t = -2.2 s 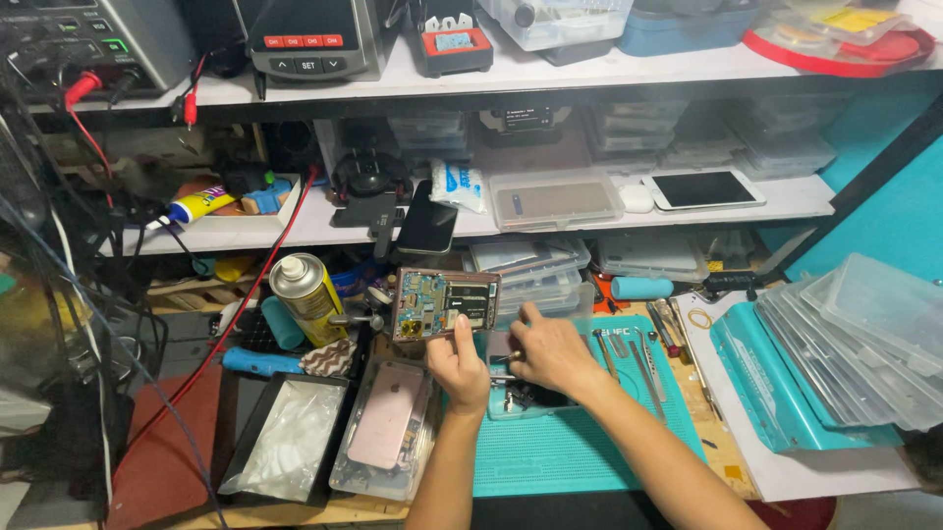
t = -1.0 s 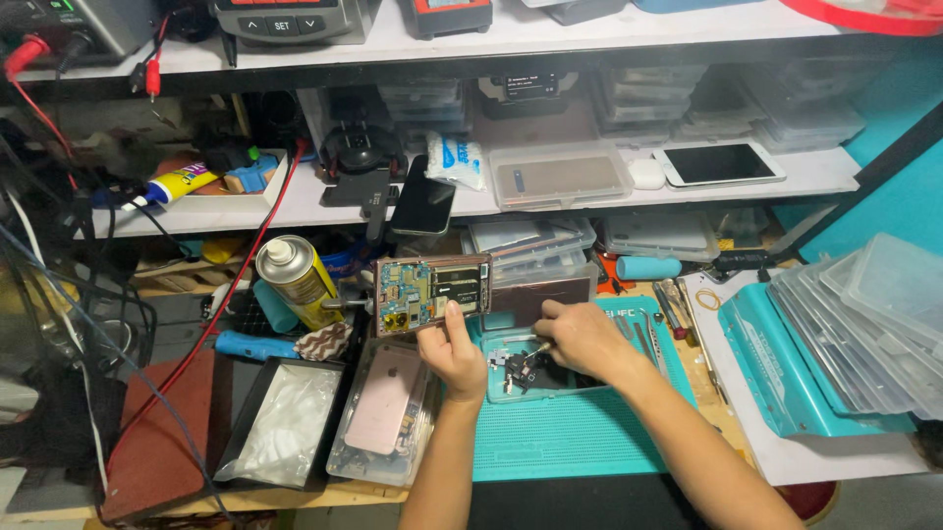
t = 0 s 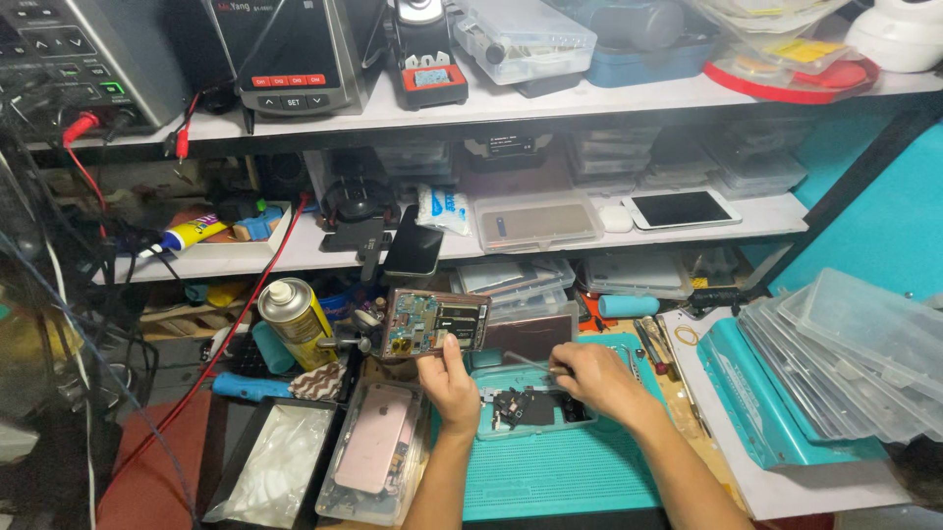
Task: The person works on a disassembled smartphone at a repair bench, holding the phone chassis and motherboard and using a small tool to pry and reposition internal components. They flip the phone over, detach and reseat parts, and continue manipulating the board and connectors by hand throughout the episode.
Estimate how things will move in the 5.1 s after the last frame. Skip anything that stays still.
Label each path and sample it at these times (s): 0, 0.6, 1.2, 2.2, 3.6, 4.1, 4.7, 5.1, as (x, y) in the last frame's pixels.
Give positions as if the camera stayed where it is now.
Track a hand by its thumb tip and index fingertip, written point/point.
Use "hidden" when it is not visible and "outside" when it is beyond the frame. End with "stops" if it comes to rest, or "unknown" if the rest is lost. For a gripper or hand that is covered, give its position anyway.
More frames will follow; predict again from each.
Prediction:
opened smartphone chassis with exposed motherboard: (436, 322) (491, 320) (492, 320) (499, 319) (497, 320) (497, 321) (478, 324) (518, 334)
small precision screwdriver: hidden (623, 333) (596, 344) (587, 344) (581, 344) (579, 347) (579, 329) (579, 316)
thin silver strip phone component: (530, 362) (610, 296) (550, 326) (535, 319) (530, 320) (530, 322) (510, 326) (548, 350)
left hand: (450, 340)/(448, 332) (516, 354)/(489, 308) (517, 353)/(493, 312) (521, 353)/(498, 312) (522, 355)/(503, 323) (521, 354)/(502, 322) (517, 342)/(491, 326) (549, 364)/(525, 334)
right hand: (558, 374)/(559, 361) (597, 333)/(595, 330) (563, 355)/(560, 345) (560, 350)/(562, 348) (553, 346)/(557, 348) (551, 348)/(559, 350) (540, 365)/(532, 352) (547, 324)/(542, 313)

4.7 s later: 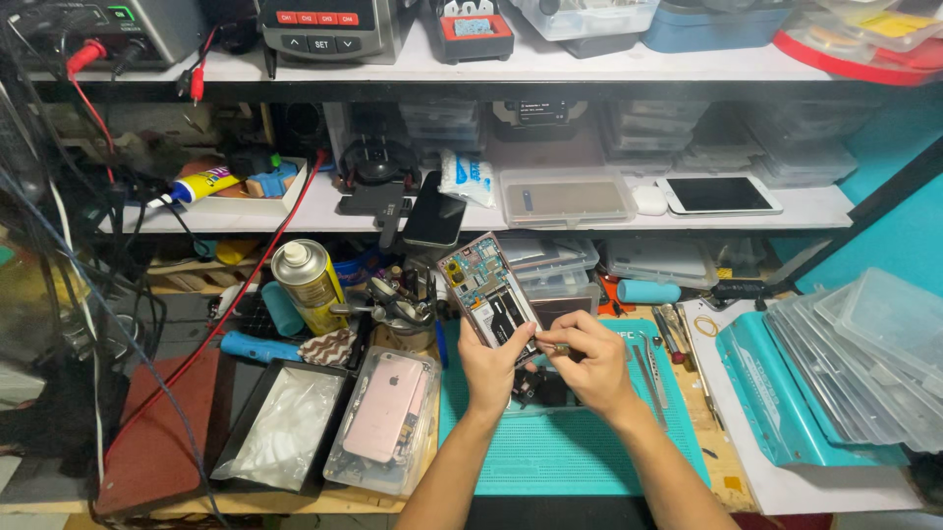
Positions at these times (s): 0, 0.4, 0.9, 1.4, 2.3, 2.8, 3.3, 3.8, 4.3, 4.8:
opened smartphone chassis with exposed motherboard: (491, 299) (531, 312) (534, 315) (527, 321) (529, 315) (529, 314) (515, 312) (493, 309) (482, 301) (500, 290)
small precision screwdriver: (593, 311) (594, 298) (601, 302) (599, 314) (593, 312) (587, 305) (584, 317) (580, 332) (573, 329) (592, 315)
thin silver strip phone component: (523, 303) (560, 330) (563, 333) hidden hidden (555, 328) (543, 320) (522, 311) (512, 302) (533, 286)
left hand: (530, 320)/(504, 302) (561, 345)/(538, 313) (565, 351)/(538, 313) (558, 345)/(530, 310) (556, 343)/(533, 313) (558, 343)/(535, 312) (547, 336)/(524, 309) (525, 324)/(502, 306) (512, 315)/(487, 299) (533, 333)/(518, 299)
right hand: (551, 345)/(544, 331) (560, 304)/(556, 292) (562, 310)/(558, 301) (560, 322)/(555, 314) (556, 316)/(554, 308) (554, 309)/(549, 299) (550, 319)/(544, 312) (549, 336)/(544, 338) (543, 336)/(539, 338) (565, 321)/(561, 315)

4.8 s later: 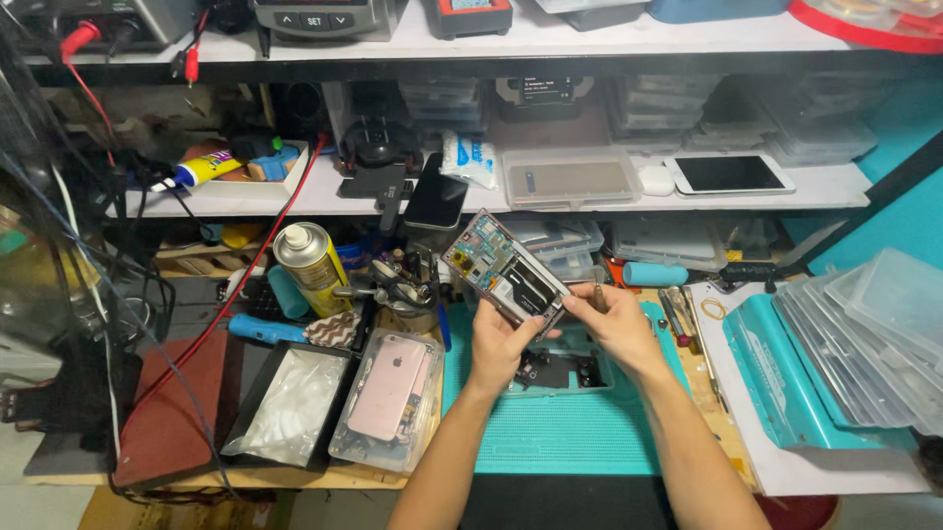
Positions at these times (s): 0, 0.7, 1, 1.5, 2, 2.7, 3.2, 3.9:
opened smartphone chassis with exposed motherboard: (505, 274) (447, 282) (449, 278) (489, 265) (505, 281) (506, 280) (507, 280) (488, 279)
small precision screwdriver: (598, 299) (598, 315) (598, 321) (588, 306) (583, 322) (584, 326) (585, 327) (568, 333)
thin silver strip phone component: (538, 269) (473, 260) (476, 259) (515, 268) (529, 288) (529, 286) (529, 287) (518, 280)
left hand: (538, 317)/(523, 282) (501, 300)/(488, 287) (499, 297)/(491, 279) (511, 308)/(449, 263) (531, 316)/(520, 299) (527, 315)/(524, 309) (530, 318)/(529, 310) (508, 307)/(488, 278)
right hand: (570, 304)/(567, 298) (590, 339)/(589, 333) (588, 327)/(588, 318) (575, 306)/(576, 293) (562, 325)/(562, 310) (562, 330)/(560, 317) (565, 330)/(562, 319) (558, 335)/(555, 325)

